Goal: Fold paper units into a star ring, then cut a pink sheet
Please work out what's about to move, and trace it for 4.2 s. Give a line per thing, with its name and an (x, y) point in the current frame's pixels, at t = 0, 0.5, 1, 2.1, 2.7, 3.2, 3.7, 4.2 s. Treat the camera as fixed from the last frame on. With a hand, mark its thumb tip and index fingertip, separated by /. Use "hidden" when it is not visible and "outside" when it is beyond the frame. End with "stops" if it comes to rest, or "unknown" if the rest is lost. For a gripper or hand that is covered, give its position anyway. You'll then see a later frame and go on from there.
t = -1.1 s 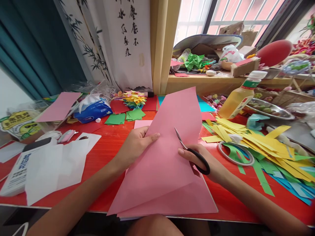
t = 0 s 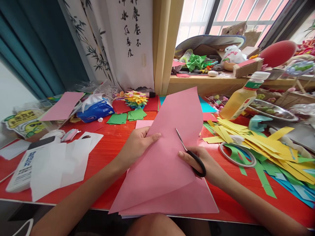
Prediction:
pink paper sheet: (167, 147) (167, 148) (167, 148) (167, 153) (167, 153) (167, 153) (169, 155) (171, 156)
left hand: (164, 135)/(164, 135) (164, 135)/(163, 136) (164, 134)/(163, 135) (166, 139)/(166, 143) (166, 140)/(165, 144) (166, 140)/(166, 143) (168, 140)/(170, 142) (171, 142)/(172, 144)
right hand: (178, 155)/(185, 165) (177, 156)/(185, 165) (177, 156)/(183, 165) (178, 155)/(188, 165) (177, 155)/(186, 165) (177, 155)/(186, 166) (180, 155)/(186, 164) (182, 150)/(190, 161)

